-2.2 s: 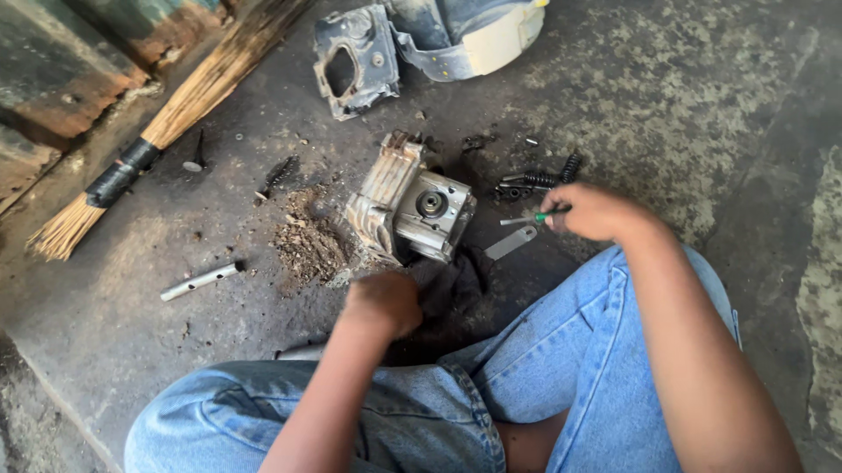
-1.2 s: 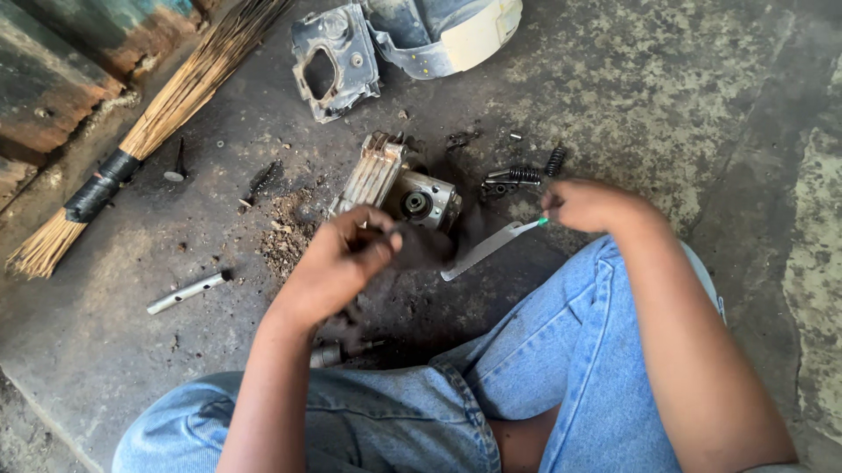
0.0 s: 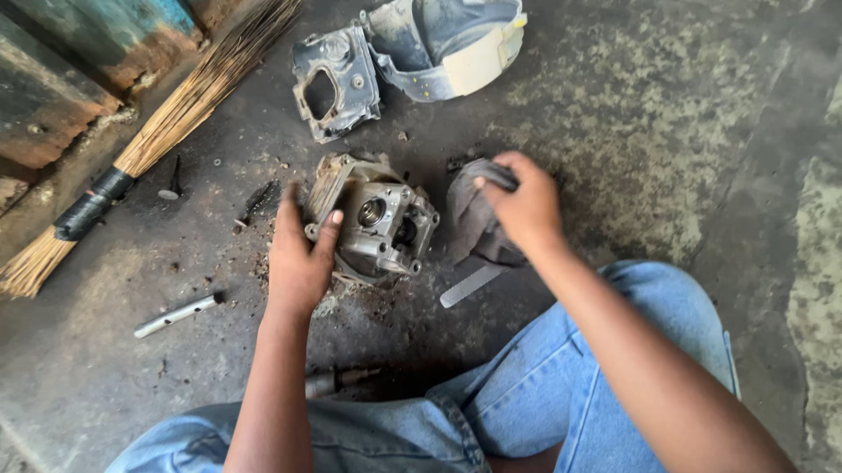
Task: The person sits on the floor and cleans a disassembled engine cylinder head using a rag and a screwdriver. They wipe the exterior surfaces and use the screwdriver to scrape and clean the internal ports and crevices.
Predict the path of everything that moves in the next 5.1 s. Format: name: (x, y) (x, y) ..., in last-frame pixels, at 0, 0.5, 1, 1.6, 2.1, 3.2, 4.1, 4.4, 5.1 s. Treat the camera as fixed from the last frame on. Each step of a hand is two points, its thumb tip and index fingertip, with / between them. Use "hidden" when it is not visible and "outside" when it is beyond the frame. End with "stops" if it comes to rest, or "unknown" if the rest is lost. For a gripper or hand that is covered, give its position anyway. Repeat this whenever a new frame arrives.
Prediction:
metal engine cylinder head: (371, 219) (376, 217) (374, 216) (372, 214) (366, 218) (371, 222) (379, 220) (388, 226) (384, 230)
dark gray rag: (480, 217) (454, 219) (465, 239) (452, 202) (437, 206) (452, 209) (444, 203) (428, 206) (460, 243)
left hand: (339, 212)/(290, 175) (352, 209)/(294, 162) (349, 209)/(300, 169) (352, 211)/(286, 164) (348, 214)/(283, 168) (350, 222)/(297, 170) (367, 221)/(323, 166) (381, 237)/(357, 182) (386, 244)/(350, 177)
right hand: (478, 179)/(489, 164) (449, 218)/(439, 200) (478, 232)/(464, 214) (453, 200)/(453, 172) (448, 211)/(438, 186) (459, 209)/(446, 177) (439, 205)/(440, 183) (429, 231)/(419, 204) (466, 265)/(454, 246)

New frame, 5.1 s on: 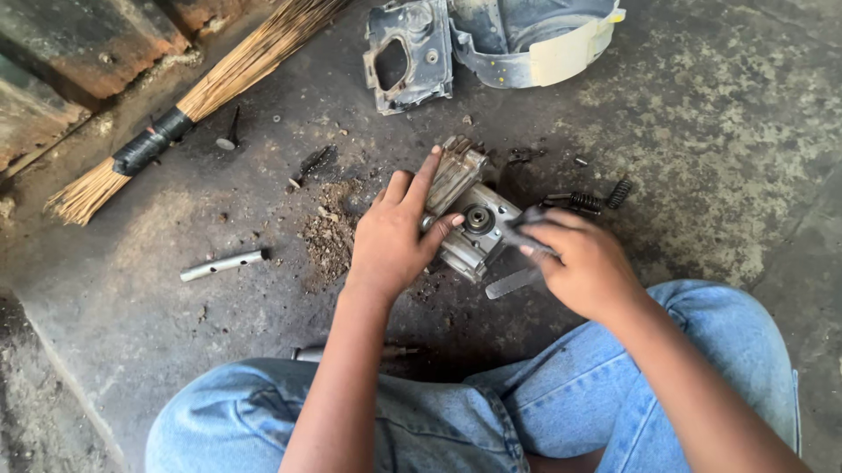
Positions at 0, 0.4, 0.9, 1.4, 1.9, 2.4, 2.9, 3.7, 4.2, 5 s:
metal engine cylinder head: (464, 208) (466, 200) (460, 204) (452, 205) (454, 199) (431, 193) (425, 193) (417, 202) (416, 202) (411, 207)
dark gray rag: (526, 231) (468, 219) (461, 235) (462, 241) (540, 235) (466, 264) (431, 238) (471, 267) (456, 299) (514, 259)
left hand: (458, 222)/(432, 149) (446, 221)/(436, 161) (451, 223)/(436, 166) (449, 219)/(428, 169) (419, 187)/(405, 154) (397, 186)/(368, 166) (377, 189)/(357, 182) (374, 194)/(353, 192) (375, 195)/(354, 186) (363, 197)/(348, 208)
right hand: (531, 254)/(519, 233) (473, 261)/(459, 239) (465, 259)/(468, 232) (462, 259)/(470, 238) (569, 188)/(576, 187) (460, 272)/(468, 266) (432, 263)/(429, 233) (465, 279)/(465, 259) (463, 315)/(460, 295) (527, 244)/(520, 232)

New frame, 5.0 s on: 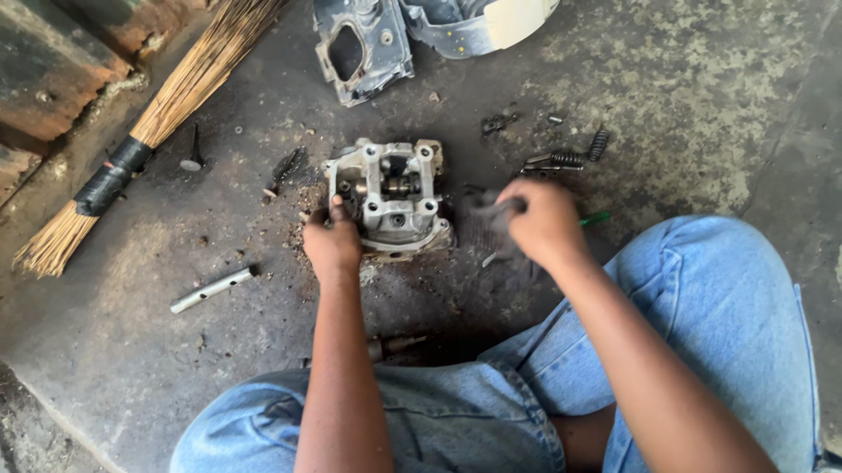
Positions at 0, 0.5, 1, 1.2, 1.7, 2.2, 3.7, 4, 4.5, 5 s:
dark gray rag: (497, 230) (492, 222) (493, 181) (482, 161) (507, 208) (434, 262) (499, 210) (496, 215) (470, 236) (452, 232)
right hand: (507, 212)/(498, 202) (529, 205)/(522, 157) (494, 172)/(500, 171) (477, 161)/(483, 150) (454, 196)/(447, 188) (434, 261)/(429, 258) (524, 167)/(522, 165) (497, 188)/(487, 172) (457, 223)/(454, 215) (445, 238)/(443, 231)

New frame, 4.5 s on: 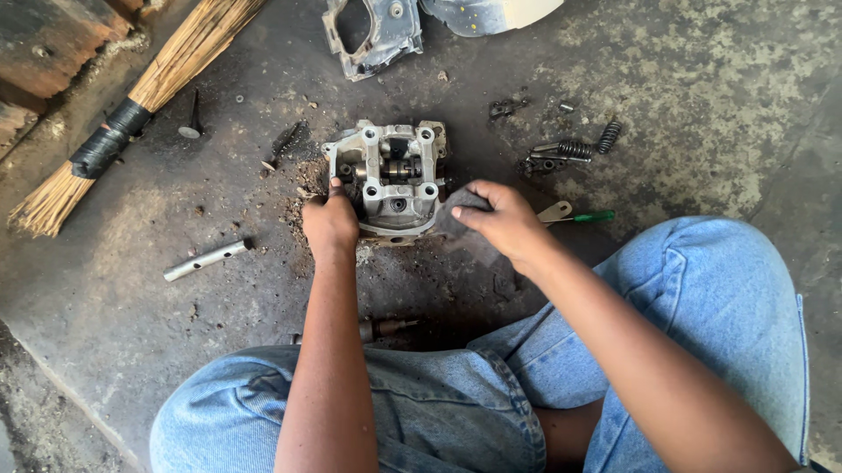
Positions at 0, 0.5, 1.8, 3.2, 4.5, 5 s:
dark gray rag: (467, 227) (449, 222) (449, 223) (495, 244) (490, 233) (496, 236)
right hand: (455, 213)/(453, 205) (441, 228)/(440, 220) (434, 225)/(440, 217) (419, 228)/(419, 219) (430, 230)/(422, 221) (424, 234)/(419, 220)

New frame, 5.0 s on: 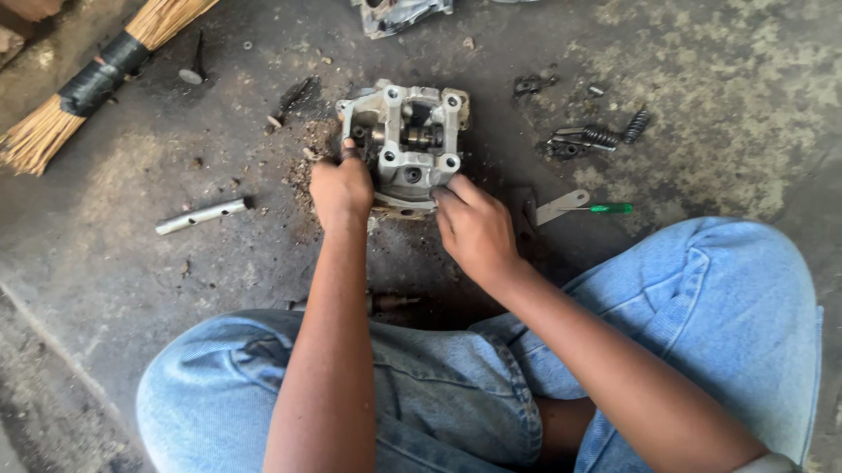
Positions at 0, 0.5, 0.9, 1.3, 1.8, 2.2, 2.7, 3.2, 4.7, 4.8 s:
metal engine cylinder head: (403, 147) (402, 144) (403, 145) (414, 142) (432, 127) stops
dark gray rag: (516, 214) (457, 219) (490, 239) (514, 200) (524, 201) (506, 208) (525, 201) (525, 200) (515, 200) (516, 197)
left hand: (346, 143)/(335, 170) (347, 139)/(337, 163) (353, 137)/(336, 147) (368, 128)/(336, 125) (405, 115)/(356, 99) (417, 123)/(361, 95) (404, 124)/(358, 98) (404, 120)/(362, 87) (357, 84)/(359, 107) (348, 84)/(363, 118)
right hand: (441, 208)/(436, 193) (454, 207)/(448, 186) (476, 197)/(464, 192) (525, 136)/(518, 131) (514, 141)/(499, 112) (534, 172)/(514, 156) (513, 150)/(508, 131) (503, 158)/(507, 147) stops

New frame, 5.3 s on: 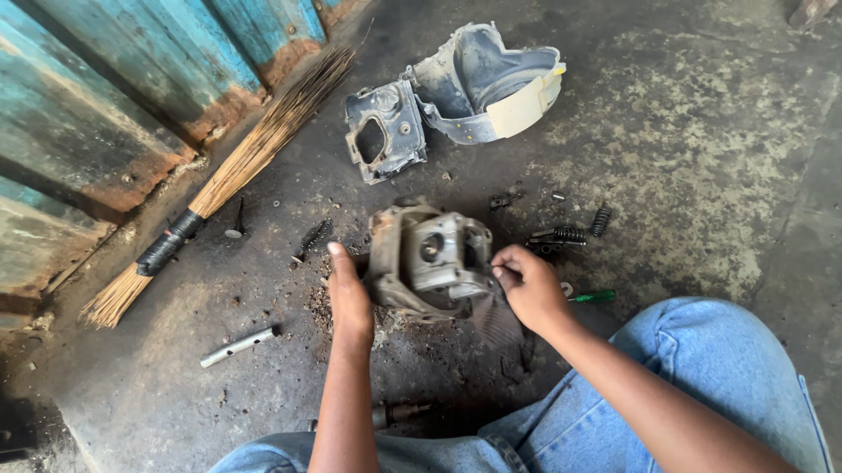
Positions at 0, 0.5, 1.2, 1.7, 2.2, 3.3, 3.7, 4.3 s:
metal engine cylinder head: (426, 260) (455, 258) (441, 260) (430, 260) (421, 258) (436, 264) stops
dark gray rag: (499, 313) (493, 326) (486, 318) (493, 313) (461, 339) stops
green-handled screwdriver: (587, 297) (587, 297) (587, 297) (587, 297) hidden (496, 280) (496, 304) (489, 304)
left hand: (332, 244)/(376, 256) (403, 259)/(416, 263) (385, 251)/(394, 260) (407, 259)/(386, 257) (385, 259)/(388, 275) (411, 291)/(438, 285) (423, 289)/(442, 292) (412, 292)/(437, 290)
right hand: (497, 272)/(495, 266) (521, 275)/(517, 271) (511, 270)/(509, 266) (502, 270)/(502, 266) (578, 303)/(575, 289) (492, 282)/(495, 272) (502, 309)/(496, 298) (492, 311)/(491, 305)

